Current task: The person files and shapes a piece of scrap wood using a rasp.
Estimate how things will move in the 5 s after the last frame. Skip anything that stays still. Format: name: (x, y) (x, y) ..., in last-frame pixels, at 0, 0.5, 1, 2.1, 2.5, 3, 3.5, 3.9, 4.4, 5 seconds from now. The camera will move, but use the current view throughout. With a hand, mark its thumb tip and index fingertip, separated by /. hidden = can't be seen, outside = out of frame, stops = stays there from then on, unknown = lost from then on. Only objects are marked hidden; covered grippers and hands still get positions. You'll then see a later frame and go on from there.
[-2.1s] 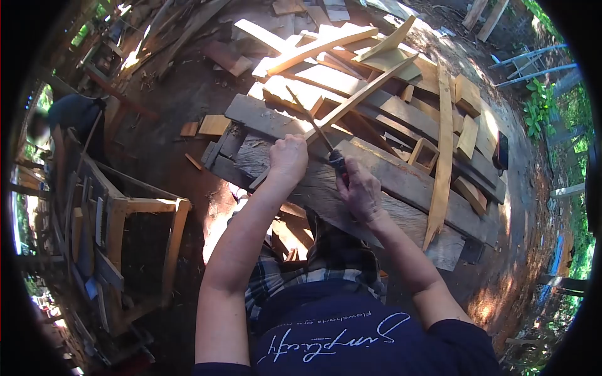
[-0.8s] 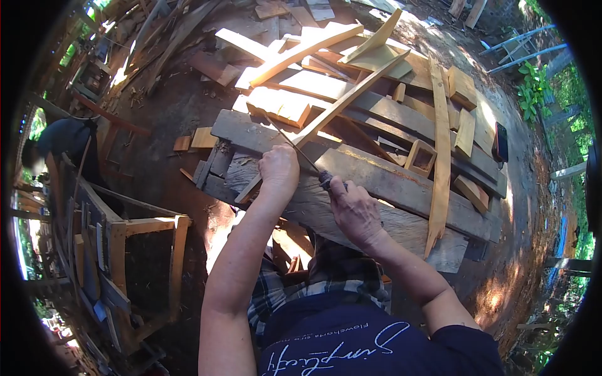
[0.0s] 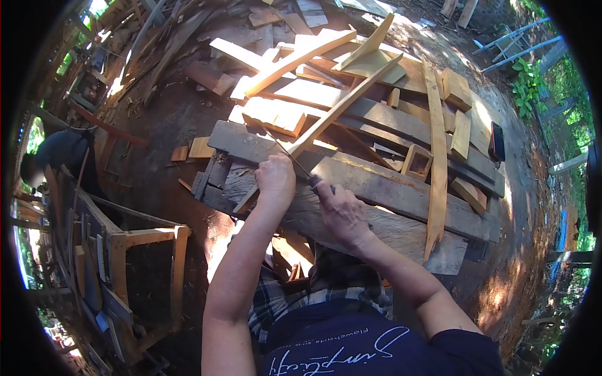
hand rasp with dark handle: (299, 165) (295, 165) (291, 166) (309, 174) (312, 174) (312, 169) (321, 164) (323, 168) (318, 165) (324, 171)
long curved wooden slat: (320, 126) (317, 125) (314, 124) (319, 134) (311, 137) (305, 137) (315, 134) (307, 144) (301, 146) (290, 156)
left hand: (281, 164)/(276, 164) (281, 159)/(274, 159) (280, 158)/(270, 156) (289, 165)/(277, 163) (288, 165)/(276, 163) (288, 163)/(275, 162) (289, 165)/(278, 160) (289, 170)/(276, 157) (278, 176)/(267, 158) (271, 186)/(256, 168)
right hand: (324, 199)/(325, 188) (323, 196)/(319, 185) (315, 193)/(314, 185) (329, 212)/(336, 200) (329, 212)/(335, 200) (327, 207)/(333, 196) (333, 201)/(340, 195) stops

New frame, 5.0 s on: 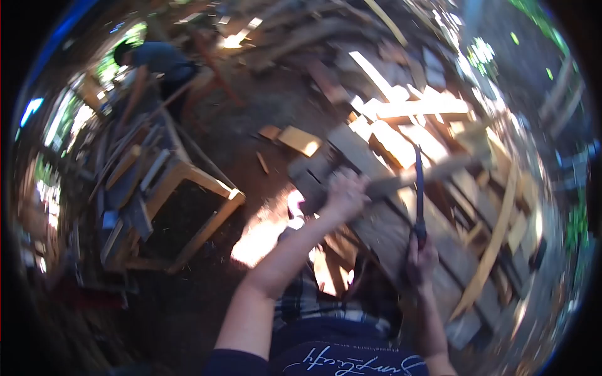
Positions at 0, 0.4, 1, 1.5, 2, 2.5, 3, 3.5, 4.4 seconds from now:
hand rasp with dark handle: (420, 207) (419, 204) (407, 192) (393, 192) (392, 189) (393, 191) (392, 193) (388, 180) (392, 197)
long curved wooden slat: (395, 183) (398, 178) (411, 179) (413, 178) (415, 178) (414, 178) (413, 178) (408, 179) (408, 177)
left hand: (367, 199)/(364, 178) (386, 209)/(389, 183) (394, 190)/(390, 174) (379, 192)/(378, 179) (378, 186)/(376, 181) (378, 184)/(376, 180) (379, 185)/(377, 179) stops
right hand: (415, 236)/(419, 231) (416, 237)/(424, 232) (407, 228)/(418, 220) (397, 224)/(405, 218) (397, 223)/(403, 215) (403, 228)/(404, 221) (400, 225)/(401, 219) (396, 208)/(396, 199) (396, 221)/(400, 215)

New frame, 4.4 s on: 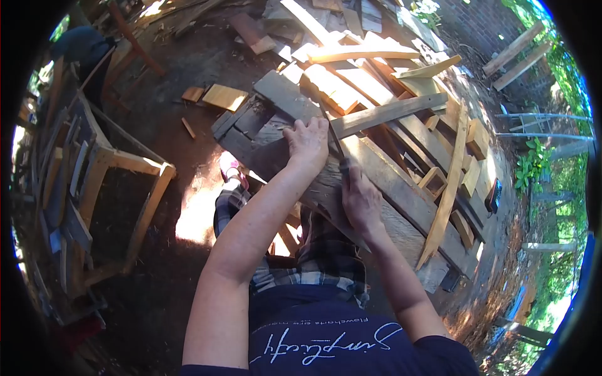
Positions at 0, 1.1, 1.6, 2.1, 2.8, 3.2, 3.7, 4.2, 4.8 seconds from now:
hand rasp with dark handle: (337, 147) hidden hidden hidden (338, 145) (337, 140) (331, 121) (338, 141) (331, 125)
right hand: (345, 173)/(348, 166) (342, 164)/(352, 142) (345, 163)/(352, 147) (334, 179)/(331, 154) (350, 174)/(350, 164) (348, 170)/(348, 162) (342, 154)/(343, 147) (353, 177)/(353, 168) (343, 155)/(343, 147)

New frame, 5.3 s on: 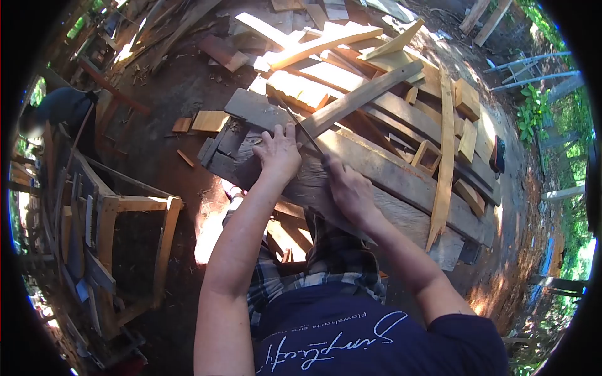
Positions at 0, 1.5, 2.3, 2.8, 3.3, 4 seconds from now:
hand rasp with dark handle: (311, 142) (317, 147) (315, 145) (307, 132) (310, 135) (303, 125)
right hand: (336, 173)/(334, 165) (332, 177)/(335, 167) (341, 177)/(339, 170) (329, 162)/(327, 153) (333, 166)/(330, 156) (327, 158)/(322, 148)

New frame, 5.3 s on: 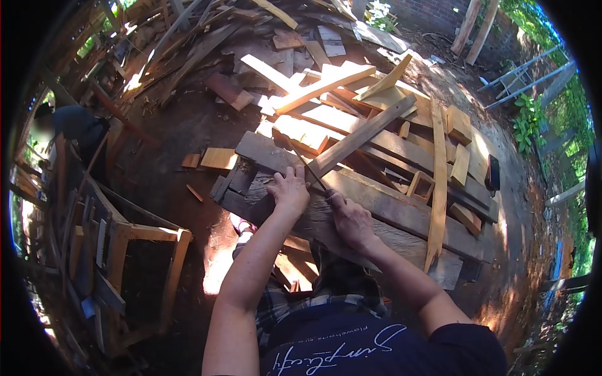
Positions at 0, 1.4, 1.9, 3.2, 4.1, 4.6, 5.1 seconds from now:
hand rasp with dark handle: (317, 179) (308, 169) (312, 172) (306, 162) (311, 166) (346, 179) (365, 176)
long curved wooden slat: (337, 154) (338, 152) (333, 152) (339, 142) (353, 137) (337, 158) (324, 159)
left hand: (306, 182)/(297, 167) (308, 186)/(299, 172) (305, 186)/(297, 173) (305, 191)/(298, 169) (308, 194)/(303, 170) (310, 195)/(316, 172) (295, 177)/(300, 166)
right hand: (338, 206)/(336, 199) (325, 195)/(326, 188) (324, 194)/(325, 184) (322, 195)/(327, 184) (321, 200)/(327, 188) (324, 188)/(326, 181) (320, 216)/(332, 224)

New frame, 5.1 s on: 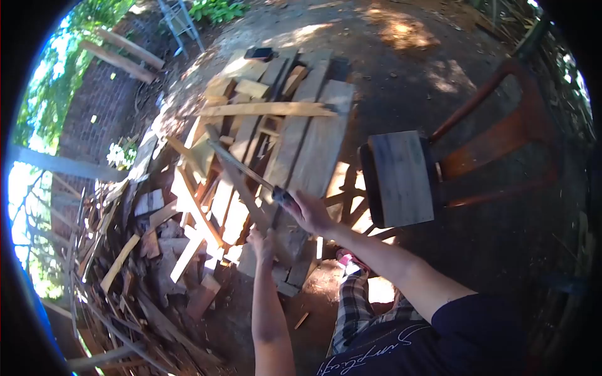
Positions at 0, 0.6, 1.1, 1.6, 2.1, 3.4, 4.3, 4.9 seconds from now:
hand rasp with dark handle: (259, 179) (508, 261) (498, 275) (488, 286) (492, 280) (535, 221) (490, 259) (464, 253)
long curved wooden slat: (252, 207) (267, 213) stops
left hand: (269, 228)/(260, 225) (581, 224)/(581, 215) unknown
right hand: (289, 207)/(293, 198) (504, 276)/(506, 273) unknown

